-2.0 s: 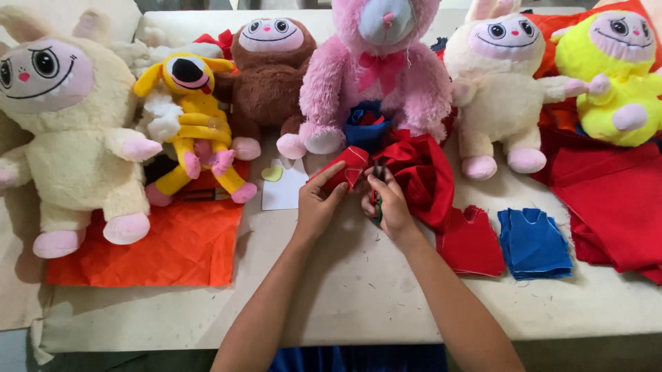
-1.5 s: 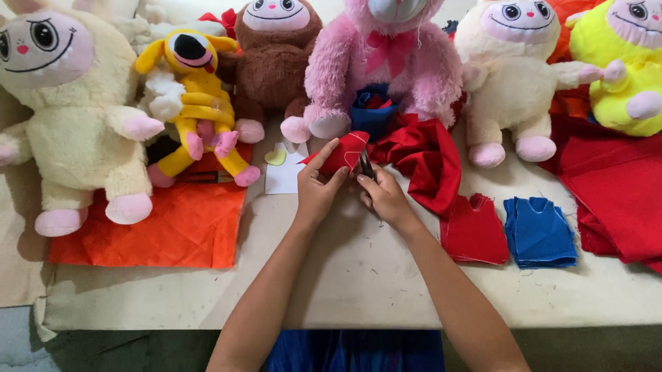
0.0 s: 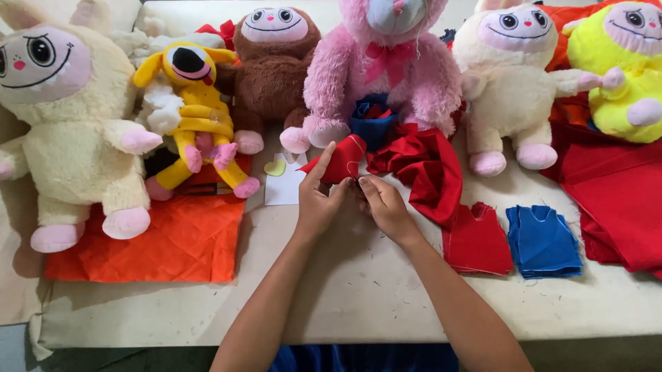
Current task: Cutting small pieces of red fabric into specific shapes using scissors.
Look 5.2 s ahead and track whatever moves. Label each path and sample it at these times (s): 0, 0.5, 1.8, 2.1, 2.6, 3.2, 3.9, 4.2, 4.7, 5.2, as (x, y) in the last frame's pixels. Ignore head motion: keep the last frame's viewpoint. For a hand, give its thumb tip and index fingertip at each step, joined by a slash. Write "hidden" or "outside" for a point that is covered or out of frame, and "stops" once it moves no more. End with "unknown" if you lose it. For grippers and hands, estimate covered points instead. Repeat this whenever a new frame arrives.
small red fabric piece with chalk outline: (340, 160) (344, 160) (344, 158) (348, 160) (349, 160) (344, 158) (366, 173) (346, 163) (353, 167) (354, 169)
small dark scissors: (358, 187) (363, 182) (365, 175) (370, 180) (371, 179) (367, 176) (398, 177) (377, 192) (359, 186) (360, 186)
left hand: (353, 181)/(331, 144) (359, 183)/(335, 143) (359, 183)/(332, 141) (364, 188)/(335, 144) (365, 190)/(334, 145) (361, 185)/(327, 141) (357, 183)/(356, 162) (341, 172)/(333, 150) (351, 180)/(342, 153) (351, 182)/(343, 155)
right hand: (363, 175)/(359, 199) (364, 176)/(357, 191) (365, 178)/(367, 178) (367, 177)/(367, 176) (366, 177)/(367, 176) (370, 174)/(365, 177) (372, 172)/(383, 179) (378, 166)/(357, 185) (365, 178)/(357, 197) (364, 176)/(361, 195)

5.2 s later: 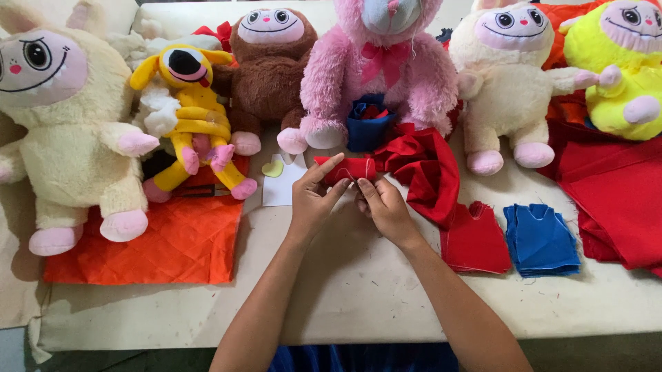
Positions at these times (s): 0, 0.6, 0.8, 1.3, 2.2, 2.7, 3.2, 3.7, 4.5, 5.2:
small red fabric piece with chalk outline: (351, 169) (353, 170) (353, 168) (356, 171) (358, 174) (358, 176) (360, 179) (367, 184) (370, 192) (373, 202)
small dark scissors: (357, 186) (359, 187) (358, 186) (361, 185) (362, 189) (358, 190) (358, 193) (356, 198) (358, 205) (360, 217)
left hand: (348, 183)/(340, 155) (350, 185)/(341, 156) (349, 184)/(340, 154) (353, 189)/(344, 156) (356, 194)/(350, 161) (351, 198)/(349, 163) (351, 204)/(353, 169) (350, 211)/(356, 180) (347, 222)/(358, 190) (350, 234)/(366, 204)
right hand: (361, 177)/(358, 195) (362, 177)/(362, 180) (362, 178)/(362, 179) (362, 177)/(361, 175) (365, 180)/(362, 175) (359, 179)/(356, 184) (357, 181)/(359, 192) (356, 191)/(362, 203) (359, 201)/(374, 216) (349, 213)/(376, 232)

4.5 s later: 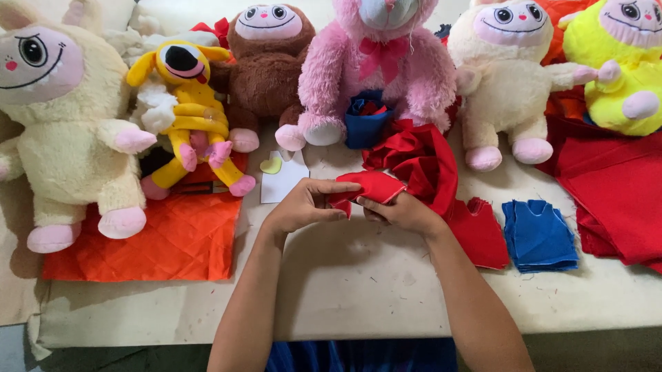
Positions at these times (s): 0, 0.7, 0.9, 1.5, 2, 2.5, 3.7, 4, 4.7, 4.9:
small red fabric piece with chalk outline: (368, 188) (371, 198) (371, 200) (372, 199) (355, 168) (354, 167) (340, 187) (343, 189) (352, 189) (351, 183)
small dark scissors: (356, 202) (358, 214) (358, 216) (356, 217) (376, 185) (379, 181) (389, 98) (370, 170) (386, 170) (383, 174)
left hand: (345, 218)/(356, 187) (348, 231)/(364, 201) (348, 234)/(365, 203) (349, 237)/(366, 202) (356, 202)/(351, 157) (357, 198)/(346, 154) (340, 179)/(341, 168) (343, 182)/(343, 172) (340, 180)/(343, 169) (345, 183)/(339, 153)
right hand: (357, 198)/(372, 213) (347, 210)/(374, 228) (347, 212)/(375, 232) (351, 212)/(373, 229) (349, 195)/(366, 200) (358, 189)/(374, 195) (373, 102)/(381, 106) (354, 162)/(356, 182) (366, 169)/(364, 162) (356, 177)/(359, 170)

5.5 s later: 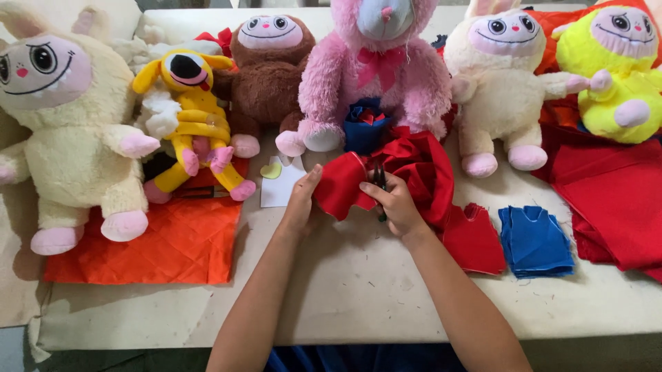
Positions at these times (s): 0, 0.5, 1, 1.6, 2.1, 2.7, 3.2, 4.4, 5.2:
small red fabric piece with chalk outline: (342, 186) (337, 177) (328, 158) (324, 161) (334, 164) (339, 165) (338, 165) (336, 166) (343, 165)
small dark scissors: (379, 183) (374, 181) (377, 177) (365, 185) (373, 182) (377, 182) stops
left hand: (322, 162)/(339, 171) (340, 170)/(337, 172) (336, 164)/(325, 158) (344, 171)/(322, 157) (356, 179)/(335, 161) (363, 182)/(340, 161) (363, 185)/(340, 163) (361, 182)/(340, 161) (369, 187)/(349, 164)
right hand: (356, 183)/(361, 184) (358, 184)/(358, 171) (366, 177)/(355, 181) (372, 186)/(358, 194) (377, 177)/(365, 198) (384, 178)/(367, 194) (383, 178)/(367, 193) (378, 178)/(365, 195) (384, 177)/(374, 202)

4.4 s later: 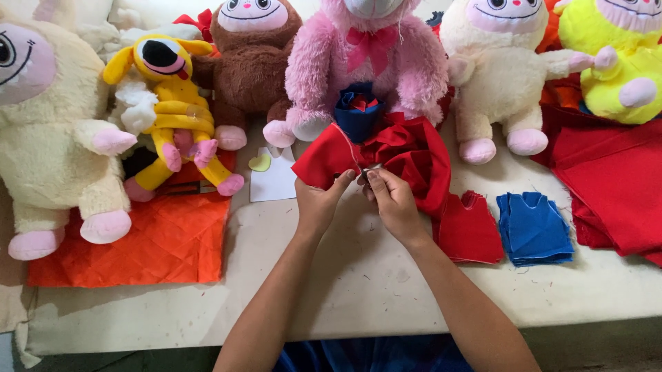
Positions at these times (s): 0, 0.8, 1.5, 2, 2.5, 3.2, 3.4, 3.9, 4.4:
small red fabric piece with chalk outline: (326, 157) (334, 156) (338, 157) (342, 157) (345, 158) (352, 163) (353, 163) (352, 164) (336, 204)
small dark scissors: (366, 176) (371, 175) (373, 170) (377, 169) (380, 170) (386, 168) (385, 168) (383, 173) (359, 194)
left hand: (353, 173)/(330, 151) (361, 179)/(339, 154) (365, 183)/(345, 159) (372, 184)/(351, 161) (372, 189)/(353, 166) (380, 194)/(362, 168) (379, 196)/(360, 168) (363, 186)/(352, 162) (338, 194)/(338, 172)
right hand: (370, 169)/(357, 188) (376, 168)/(367, 194) (379, 167)/(370, 191) (382, 165)/(374, 193) (387, 165)/(379, 192) (397, 161)/(392, 188) (395, 161)/(391, 188) (392, 164)/(386, 189) (357, 182)/(361, 209)

